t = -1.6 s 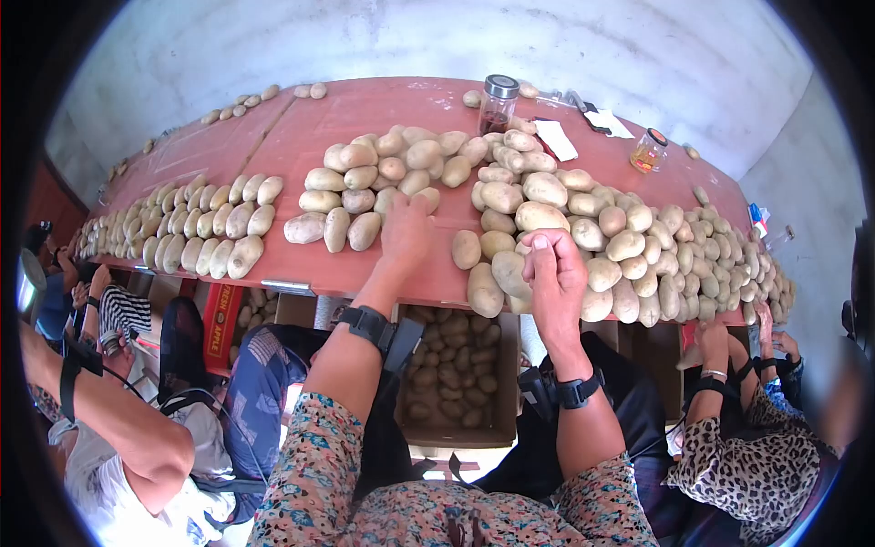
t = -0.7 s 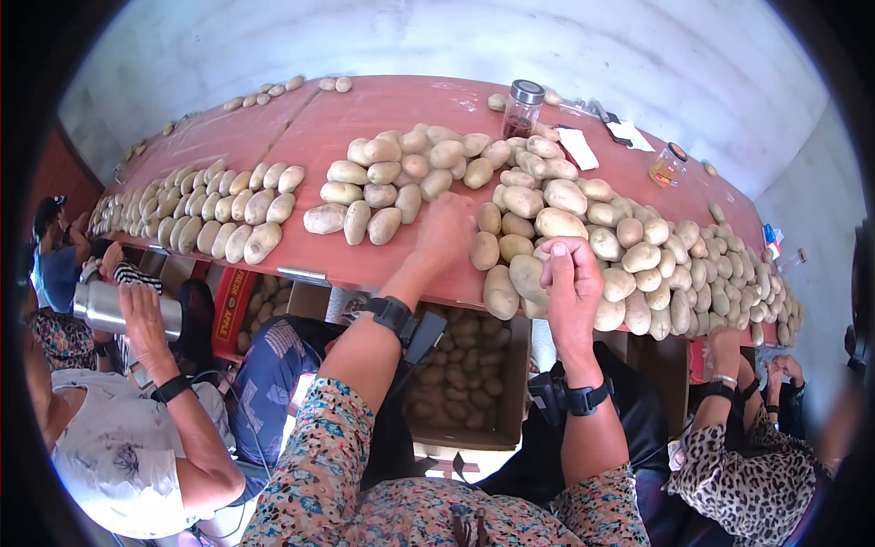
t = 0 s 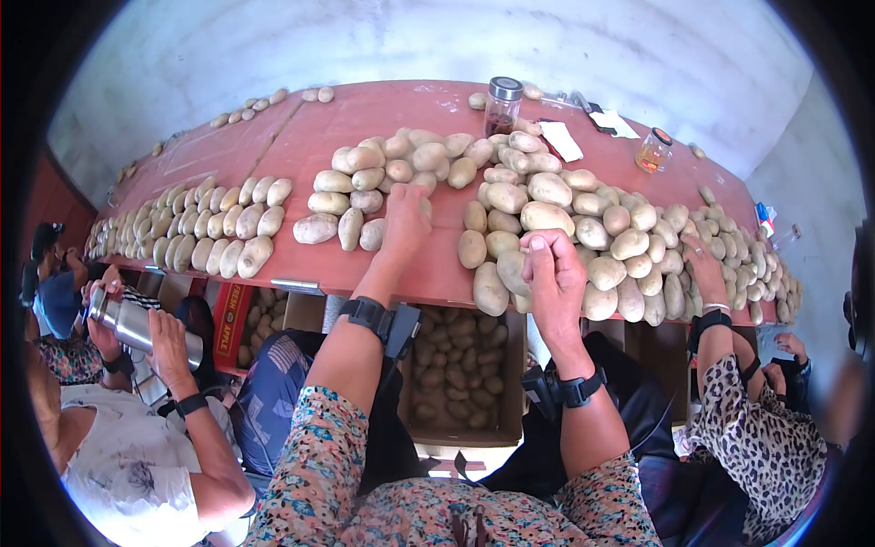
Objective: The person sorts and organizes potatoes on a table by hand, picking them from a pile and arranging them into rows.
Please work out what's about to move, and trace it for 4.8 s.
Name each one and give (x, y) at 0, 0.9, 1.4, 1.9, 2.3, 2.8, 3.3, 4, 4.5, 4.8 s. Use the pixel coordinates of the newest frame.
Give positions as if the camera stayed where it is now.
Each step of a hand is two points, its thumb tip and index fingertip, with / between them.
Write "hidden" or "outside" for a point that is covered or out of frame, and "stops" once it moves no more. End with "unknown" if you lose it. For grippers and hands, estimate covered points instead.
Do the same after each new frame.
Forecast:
yellowish oblong potato: (421, 209) (455, 203) stops
beige oval potato: (372, 234) (372, 234) (409, 233) (448, 233) stops
large pale speckled potato: (350, 228) (350, 228) (350, 228) (350, 228) (350, 228) (371, 232) (450, 267) (457, 287) stops
left hand: (427, 216)/(427, 193) (446, 226)/(451, 208) (389, 237)/(384, 217) (457, 232)/(445, 225) (413, 205)/(397, 193) (376, 239)/(370, 218) (440, 284)/(451, 255) (442, 293)/(458, 273) (455, 312)/(467, 272) (426, 262)/(423, 229)
right hand: (535, 240)/(524, 248) (533, 244)/(522, 250) (523, 243)/(512, 249) stops

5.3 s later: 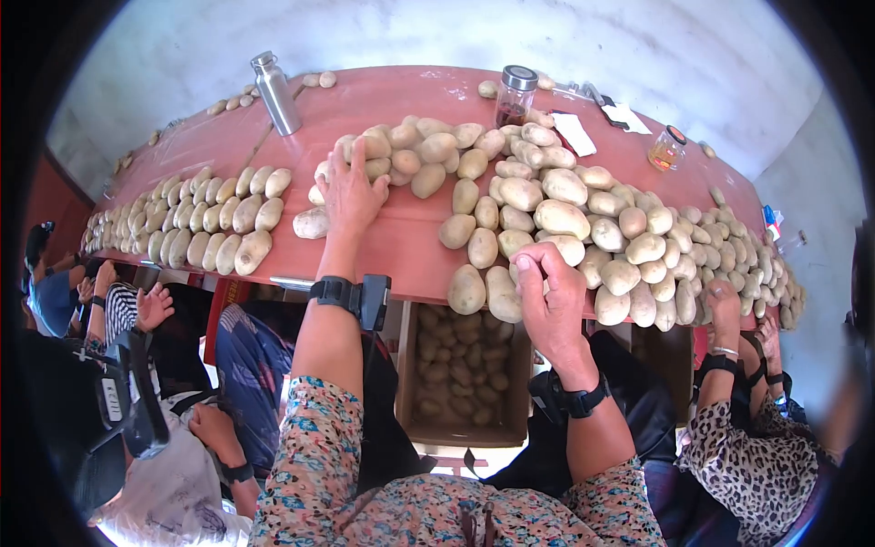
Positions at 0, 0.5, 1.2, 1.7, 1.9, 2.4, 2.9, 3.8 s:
slim tan potato: (376, 167) (398, 224) (412, 219) (422, 215) (422, 217) (439, 208) stops
left hand: (380, 180)/(359, 141) (388, 194)/(371, 151) (403, 188)/(383, 156) (420, 226)/(421, 200) (424, 228)/(414, 199) (429, 215)/(421, 205) (428, 191)/(412, 176) (434, 187)/(422, 168)
right hand: (521, 263)/(519, 260) (507, 262)/(506, 263) (492, 270)/(495, 272) (500, 274)/(504, 275) (509, 270)/(513, 270) (501, 272)/(506, 273) (507, 271)/(513, 271) (496, 271)/(503, 270)

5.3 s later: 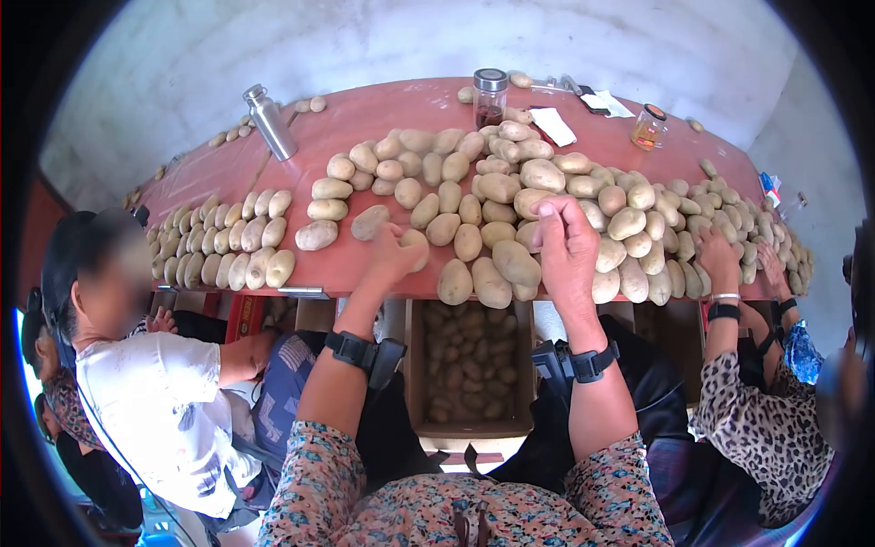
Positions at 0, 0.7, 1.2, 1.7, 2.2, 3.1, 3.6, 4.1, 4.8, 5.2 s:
round pinkish potato: (369, 222) (369, 222) (394, 227) (423, 267) (421, 277) stops
smooth tan oval potato: (413, 248) (443, 198) stops
left hand: (422, 246)/(399, 232) (423, 206)/(411, 173) (400, 242)/(381, 222) (415, 259)/(413, 276) (399, 271)/(411, 258) (455, 310)/(448, 259) (495, 307)/(476, 260) (368, 197)/(378, 206) (349, 191)/(353, 191) (351, 179)/(356, 183)
right hand: (540, 208)/(530, 215) (517, 222)/(511, 228) (507, 227)/(504, 230) (509, 231)/(507, 232) (517, 227)/(514, 229) (511, 232)/(513, 231) (496, 236)/(496, 236) (459, 268)/(448, 278) (486, 330)/(485, 326) (477, 322)/(479, 313)

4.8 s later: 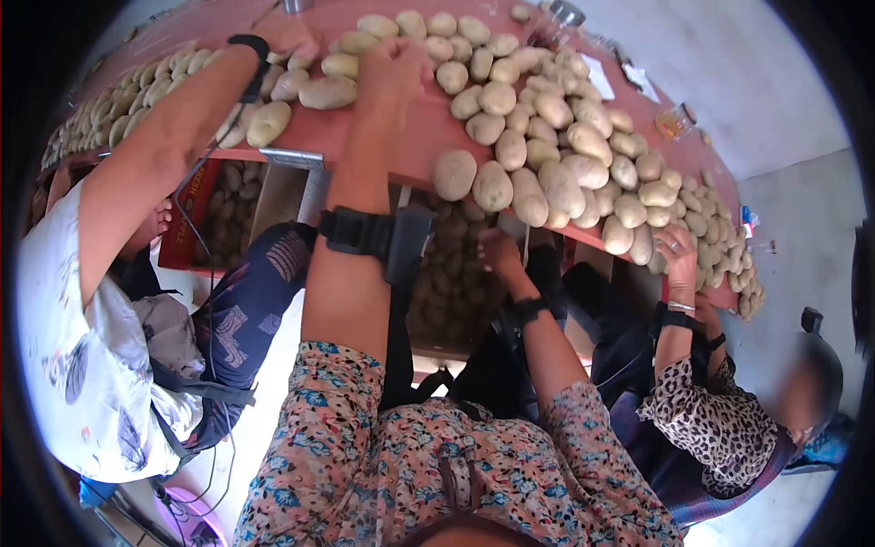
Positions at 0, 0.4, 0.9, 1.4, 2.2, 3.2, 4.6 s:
pale egg-shaped potato: hidden hidden hidden hidden (422, 261) (444, 119) (364, 131)
yellowish oval potato: hidden hidden hidden hidden hidden (354, 86) (332, 125)
left hand: (427, 46)/(426, 50) (430, 36)/(428, 43) (442, 41)/(442, 45) (424, 44)/(425, 48) (381, 52)/(375, 54) (364, 89)/(344, 74) (329, 123)/(333, 104)
right hand: (477, 243)/(474, 239) (464, 233)/(466, 224) (450, 248)/(462, 230) (420, 288)/(426, 261) (419, 284)/(423, 253) (441, 117)/(432, 106) (362, 153)/(376, 114)

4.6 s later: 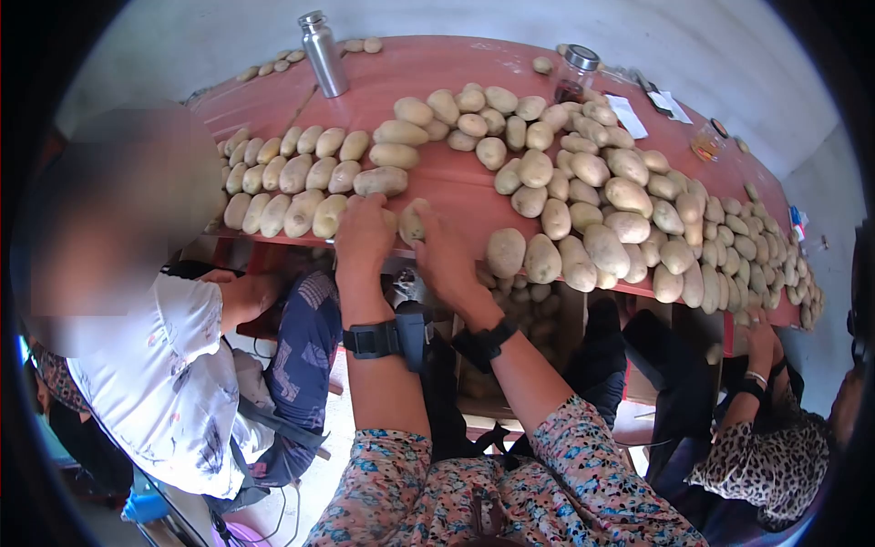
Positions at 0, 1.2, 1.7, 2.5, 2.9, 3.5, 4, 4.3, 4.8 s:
left hand: (380, 219)/(380, 200) (346, 153)/(349, 148) (324, 160)/(330, 156) (343, 163)/(341, 160) (357, 172)/(357, 164) (375, 200)/(381, 173) (365, 195)/(375, 182) (374, 158)/(369, 152) (388, 176)/(385, 159)
right hand: (415, 246)/(422, 207) (525, 331)/(522, 328) (495, 352)/(500, 325) (502, 359)/(495, 344) (497, 368)/(476, 354) (507, 373)/(485, 350) (502, 379)/(481, 356) (503, 366)/(486, 350) (497, 368)/(483, 355)

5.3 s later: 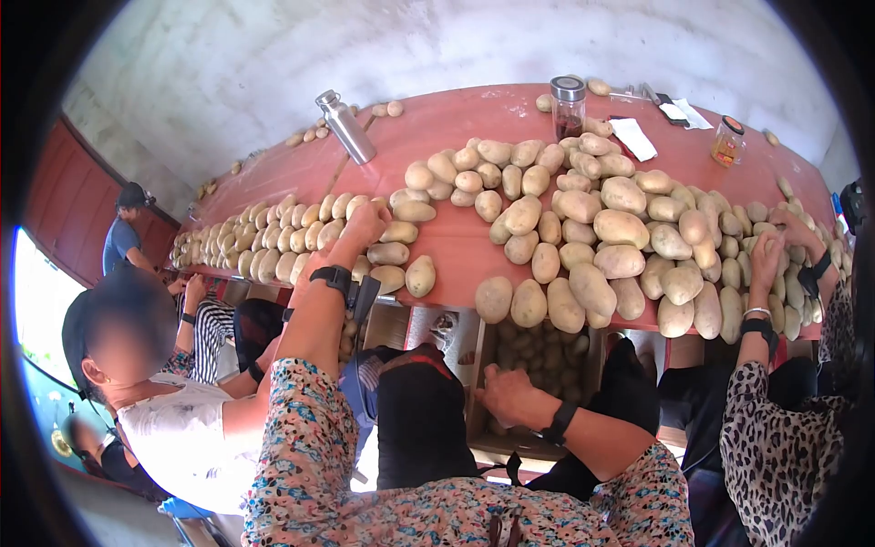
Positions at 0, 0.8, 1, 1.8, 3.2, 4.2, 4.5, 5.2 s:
long yellowish potato: (413, 211) (408, 211) (409, 213) hidden (433, 218) (433, 218) (437, 217) hidden
left hand: (381, 222)/(384, 219) (395, 213)/(401, 195) (403, 209)/(398, 195) (400, 178)/(390, 160) (399, 190)/(403, 177) (391, 196)/(397, 186) (427, 222)/(432, 205) (465, 238)/(464, 231)
right hand: (495, 405)/(486, 395) (501, 409)/(485, 394) (489, 400)/(487, 392) (489, 403)/(490, 396) (489, 399)/(488, 394) (483, 396)/(490, 388) (487, 396)/(490, 388) (512, 404)/(489, 367)

